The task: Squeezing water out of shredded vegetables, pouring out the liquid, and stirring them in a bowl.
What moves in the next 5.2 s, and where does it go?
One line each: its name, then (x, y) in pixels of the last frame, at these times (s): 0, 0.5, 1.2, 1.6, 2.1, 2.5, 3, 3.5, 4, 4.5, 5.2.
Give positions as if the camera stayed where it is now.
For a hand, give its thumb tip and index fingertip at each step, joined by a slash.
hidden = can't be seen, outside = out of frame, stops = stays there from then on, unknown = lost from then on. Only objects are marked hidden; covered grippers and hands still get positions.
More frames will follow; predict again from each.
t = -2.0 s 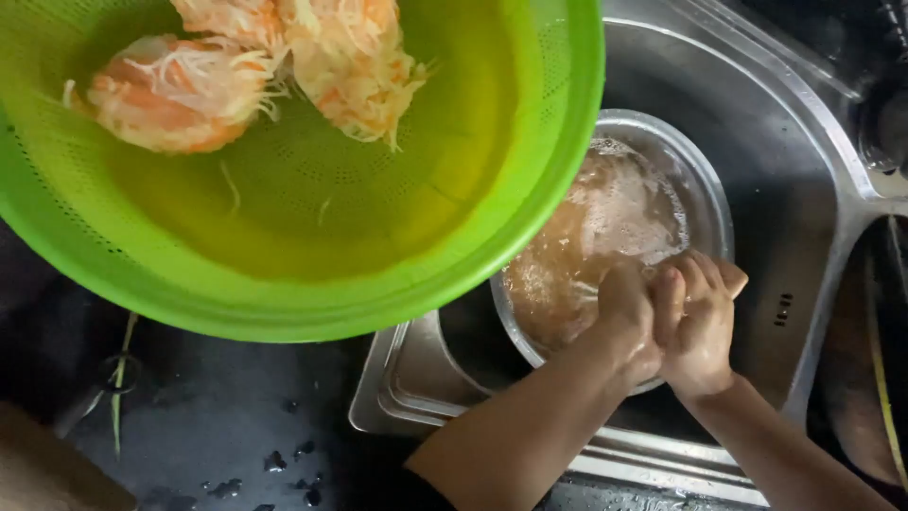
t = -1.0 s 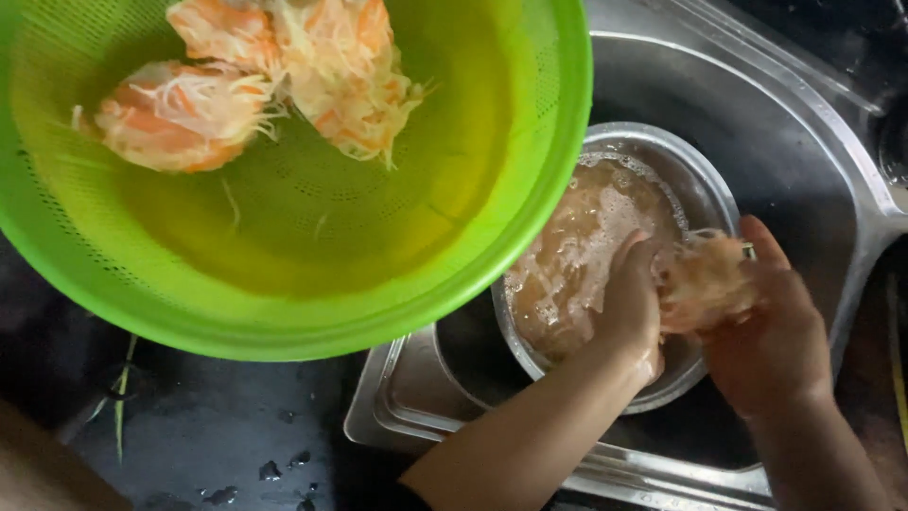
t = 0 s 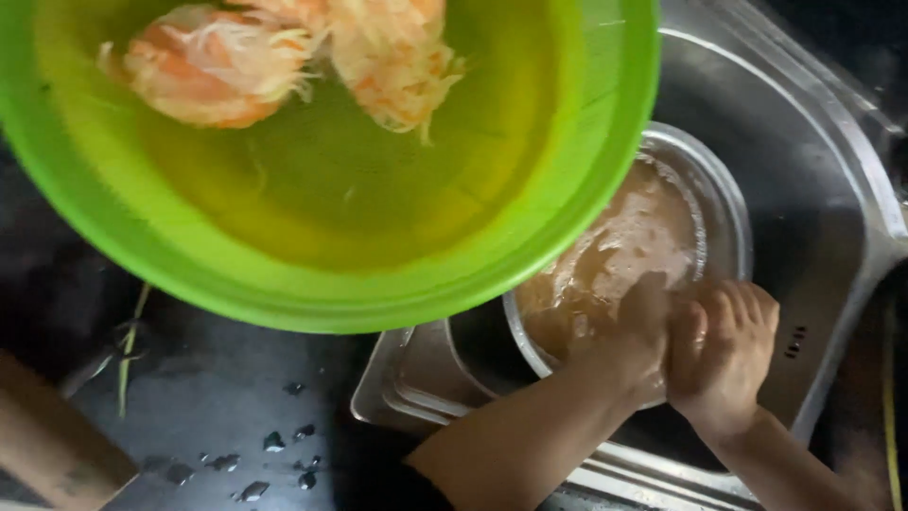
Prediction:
ball of shredded carrot and pale vegetable: hidden hidden hidden (751, 320) hidden hidden hidden hidden (720, 322) hidden hidden
left hand: (656, 277)/(684, 286) (673, 295)/(693, 297) (660, 291)/(685, 295) (688, 249)/(688, 241) (677, 265)/(702, 282) (679, 306)/(692, 309) (672, 289)/(694, 297) (673, 294)/(665, 287) (675, 255)/(710, 266) (692, 252)/(742, 279) (668, 277)/(685, 297)
right hand: (700, 306)/(691, 318) (703, 294)/(671, 314) (704, 266)/(688, 294) (714, 341)/(753, 268) (694, 304)/(673, 280) (681, 298)/(663, 310) (673, 270)/(673, 334) (693, 267)/(681, 334) (727, 284)/(736, 267) (697, 329)/(679, 282) (681, 304)/(667, 314)

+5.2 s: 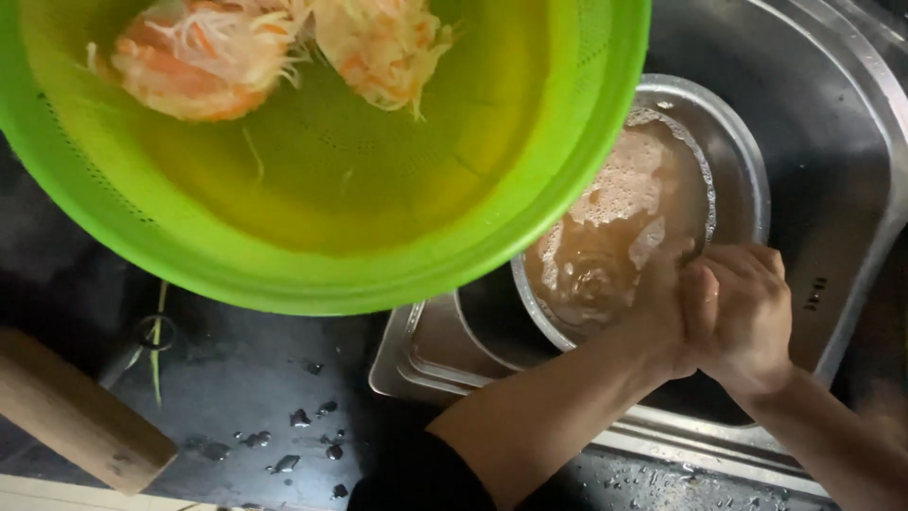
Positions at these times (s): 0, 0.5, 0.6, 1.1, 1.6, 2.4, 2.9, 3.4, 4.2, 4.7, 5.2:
ball of shredded carrot and pale vegetable: hidden hidden hidden hidden hidden (715, 292) hidden hidden hidden hidden (315, 127)
left hand: (685, 237)/(703, 257) (688, 219)/(695, 177) (686, 221)/(694, 191) (674, 243)/(686, 260) (665, 231)/(680, 251) (728, 211)/(757, 250) (657, 221)/(696, 243) (711, 327)/(702, 326) (726, 264)/(745, 298) (652, 228)/(670, 223) (635, 213)/(625, 213)
right hand: (699, 265)/(685, 276) (698, 239)/(700, 298) (704, 233)/(702, 305) (715, 224)/(717, 296) (714, 212)/(698, 273) (760, 253)/(737, 227) (703, 258)/(683, 266) (696, 239)/(703, 300) (706, 204)/(692, 267) unknown

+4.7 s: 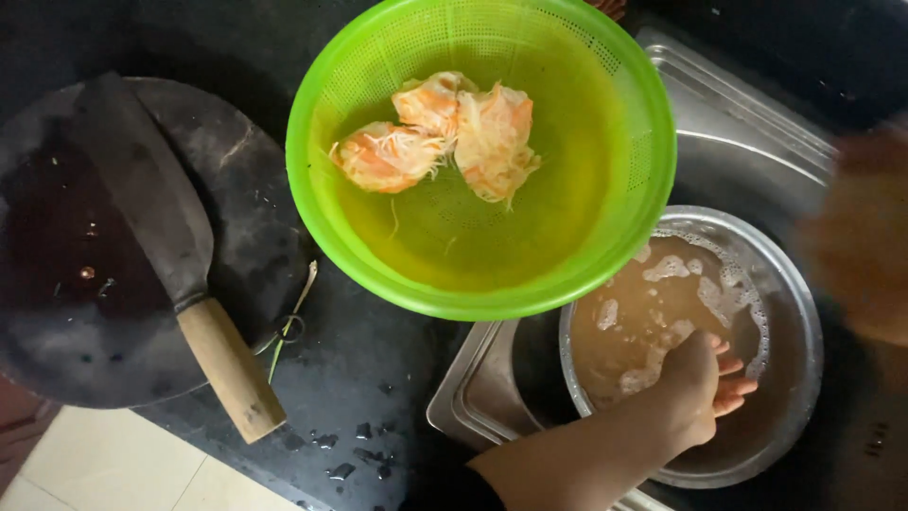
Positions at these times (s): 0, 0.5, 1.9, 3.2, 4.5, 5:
left hand: (707, 348)/(726, 347) (689, 331)/(681, 331) (686, 285)/(684, 255) (617, 360)/(602, 346) (701, 372)/(670, 352) (688, 311)/(635, 306)

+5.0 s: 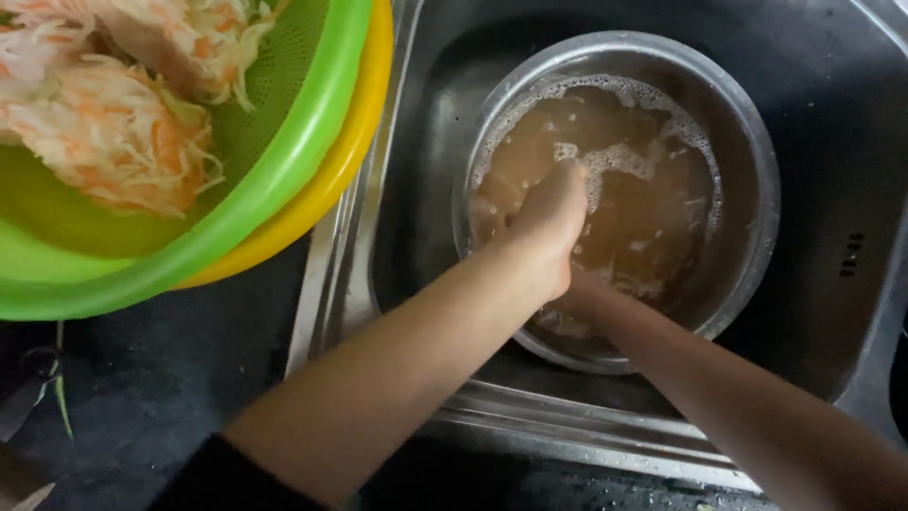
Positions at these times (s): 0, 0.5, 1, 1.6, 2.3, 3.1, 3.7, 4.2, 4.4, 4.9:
ball of shredded carrot and pale vegetable: hidden hidden (653, 248) (649, 201) (633, 200) (617, 199) (678, 214) hidden hidden hidden
left hand: (582, 174)/(541, 188) (606, 162)/(571, 191) (592, 157)/(592, 162) (635, 159)/(671, 184) (621, 194)/(614, 216) (591, 192)/(643, 198) (649, 167)/(698, 189) (599, 193)/(640, 248) (586, 191)/(617, 248) (649, 193)/(665, 210)
right hand: (573, 319)/(578, 284) (593, 330)/(597, 305) (666, 256)/(636, 247) (629, 266)/(663, 143) (633, 209)/(620, 218) (634, 183)/(627, 178) (668, 228)/(702, 154) (647, 240)/(633, 238) (616, 254)/(625, 239) (654, 219)/(639, 239)

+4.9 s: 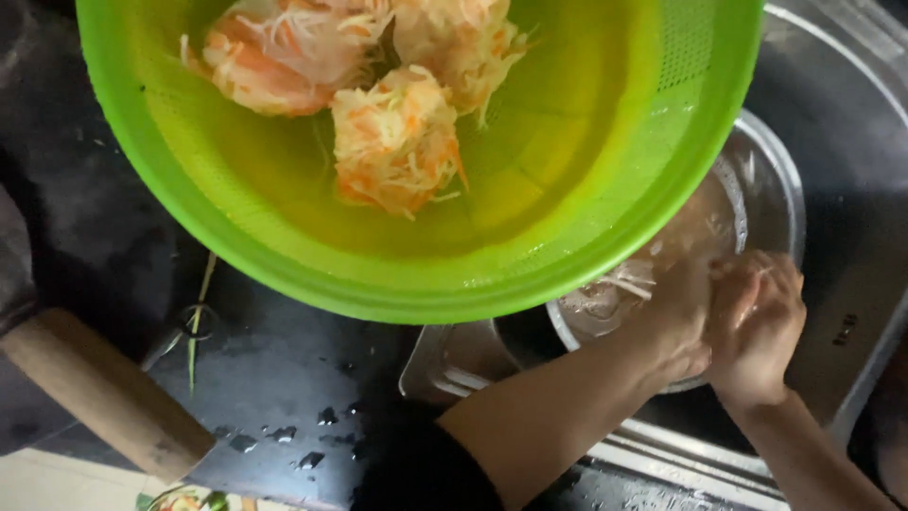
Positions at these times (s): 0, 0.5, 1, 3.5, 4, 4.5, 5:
ball of shredded carrot and pale vegetable: hidden hidden (756, 276) hidden hidden outside (527, 131)
left hand: (730, 247)/(750, 267) (707, 263)/(724, 269) (719, 239)/(711, 241) (720, 254)/(748, 265) (717, 225)/(752, 253) (667, 221)/(681, 238) (686, 270)/(657, 219)
right hand: (748, 275)/(716, 285) (743, 265)/(714, 301) (839, 266)/(788, 233) (743, 263)/(733, 315) (736, 274)/(732, 269) outside/(866, 6) (825, 174)/(817, 174)

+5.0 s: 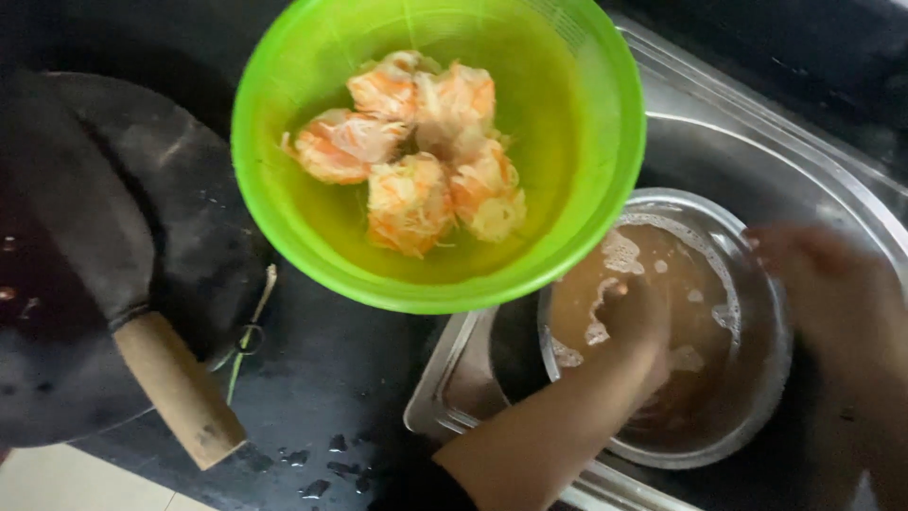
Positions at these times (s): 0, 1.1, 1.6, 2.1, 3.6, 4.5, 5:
small handful of vegetable shreds: hidden hidden hidden hidden hidden (653, 339) (648, 306)
left hand: (664, 330)/(636, 286) (603, 298)/(581, 260) (593, 317)/(574, 266) (606, 342)/(594, 338) (629, 386)/(624, 402) (654, 322)/(651, 334) (654, 278)/(662, 286)
right hand: (754, 238)/(751, 240) (610, 298)/(593, 289) (639, 287)/(634, 276) (643, 339)/(652, 322) (626, 390)/(632, 384) (721, 327)/(705, 305) (626, 340)/(623, 324)

